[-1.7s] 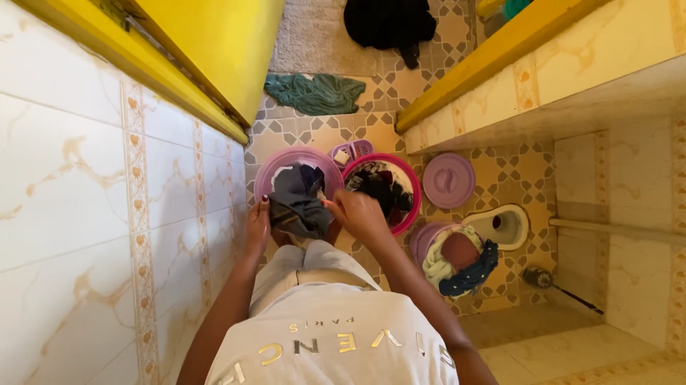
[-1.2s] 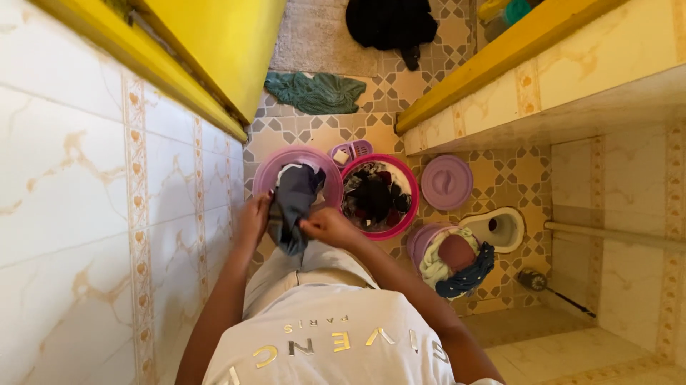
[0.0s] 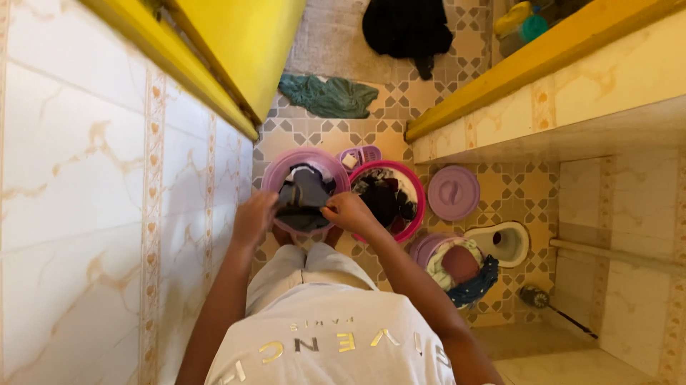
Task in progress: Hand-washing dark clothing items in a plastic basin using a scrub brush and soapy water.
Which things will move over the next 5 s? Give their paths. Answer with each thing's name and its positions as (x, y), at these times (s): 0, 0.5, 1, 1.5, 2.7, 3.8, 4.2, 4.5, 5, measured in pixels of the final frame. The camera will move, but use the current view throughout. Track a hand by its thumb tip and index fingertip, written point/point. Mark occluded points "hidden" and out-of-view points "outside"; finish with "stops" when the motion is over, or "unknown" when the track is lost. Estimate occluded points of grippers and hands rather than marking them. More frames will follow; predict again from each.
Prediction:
dark grey jeans: (302, 200) (302, 194) (309, 196) (303, 199) (315, 195) (308, 191) (315, 191) (306, 189) (308, 193)
left hand: (279, 207)/(277, 200) (297, 201)/(290, 214) (280, 203)/(278, 213) (292, 205)/(284, 213) (304, 212)/(302, 213) (306, 204)/(298, 208) (282, 201)/(275, 206) (291, 207)/(282, 212) (306, 211)/(293, 211)
right hand: (325, 208)/(335, 209) (315, 207)/(321, 214) (342, 198)/(351, 204) (321, 225)/(326, 221) (333, 212)/(344, 216) (318, 201)/(327, 206) (352, 189)/(358, 194) (324, 201)/(332, 194) (312, 203)/(321, 206)

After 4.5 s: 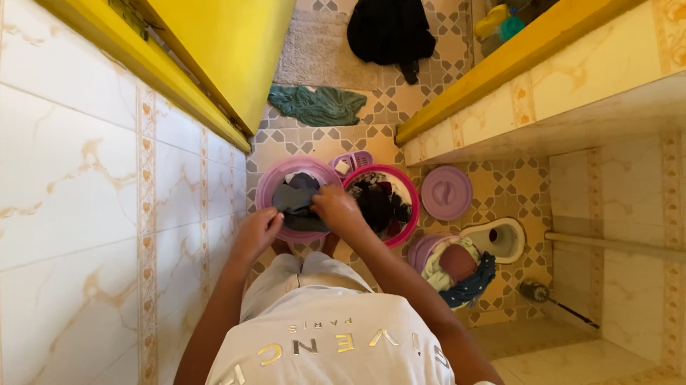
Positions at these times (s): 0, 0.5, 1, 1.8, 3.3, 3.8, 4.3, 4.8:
dark grey jeans: (297, 200) (299, 203) (299, 204) (303, 195) (282, 193) (267, 216) (241, 211) (219, 226)
left hand: (282, 218)/(274, 224) (298, 222)/(286, 222) (287, 214)/(280, 215) (272, 206)/(274, 218) (239, 185)/(221, 153) (282, 213)/(269, 179) (253, 214)/(254, 189) (99, 244)/(108, 199)
right hand: (314, 210)/(322, 203) (302, 213)/(312, 216) (309, 220)/(319, 222) (311, 209)/(327, 193) (329, 202)/(341, 206) (301, 217)/(310, 226) (340, 204)/(333, 204) (279, 197)/(283, 171)

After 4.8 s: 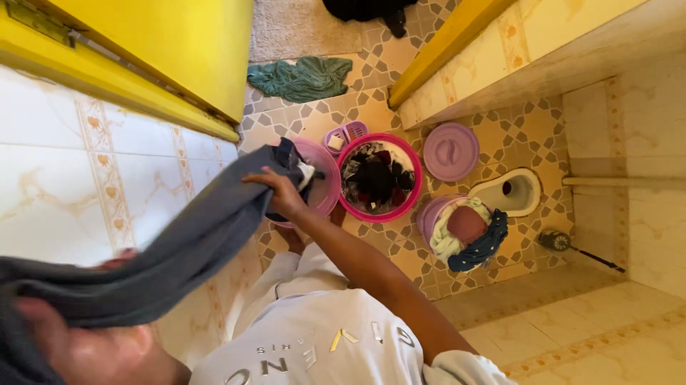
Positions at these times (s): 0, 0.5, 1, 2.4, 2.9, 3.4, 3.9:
dark grey jeans: (188, 244) (253, 214) (280, 197) (257, 223) (267, 226) (255, 223) (264, 209)
left hand: (35, 303)/(42, 247) (206, 263)/(207, 256) (247, 219)/(235, 195) (243, 250)/(244, 232) (256, 256)/(261, 237) (184, 251)/(200, 232) (207, 239)/(195, 222)
right hand: (253, 195)/(251, 167) (266, 206)/(247, 186) (249, 233)/(215, 201) (301, 199)/(311, 191) (281, 226)/(281, 220) (293, 213)/(297, 218) (292, 208)/(303, 216)

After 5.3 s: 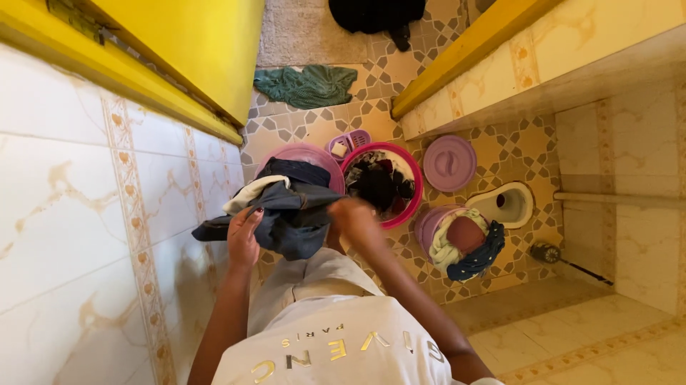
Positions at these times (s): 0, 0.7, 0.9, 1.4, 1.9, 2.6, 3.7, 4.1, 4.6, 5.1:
dark grey jeans: (283, 211) (293, 217) (289, 209) (297, 192) (299, 196) (288, 195) (294, 195) (299, 204) (291, 189) (287, 187)
left hand: (257, 212)/(262, 208) (261, 215)/(264, 208) (240, 197)/(247, 191) (253, 200)/(239, 200) (285, 224)/(284, 220) (273, 215)/(271, 226) (259, 204)/(230, 209) (260, 196)/(265, 191) (272, 197)/(274, 200) (279, 200)/(276, 200)
right hand: (331, 209)/(334, 209) (293, 224)/(293, 221) (296, 233)/(302, 231) (304, 222)/(322, 228) (291, 231)/(310, 236) (326, 200)/(337, 202) (290, 228)/(306, 233) (306, 227)/(321, 233) (336, 212)/(344, 218) (298, 200)/(299, 194)

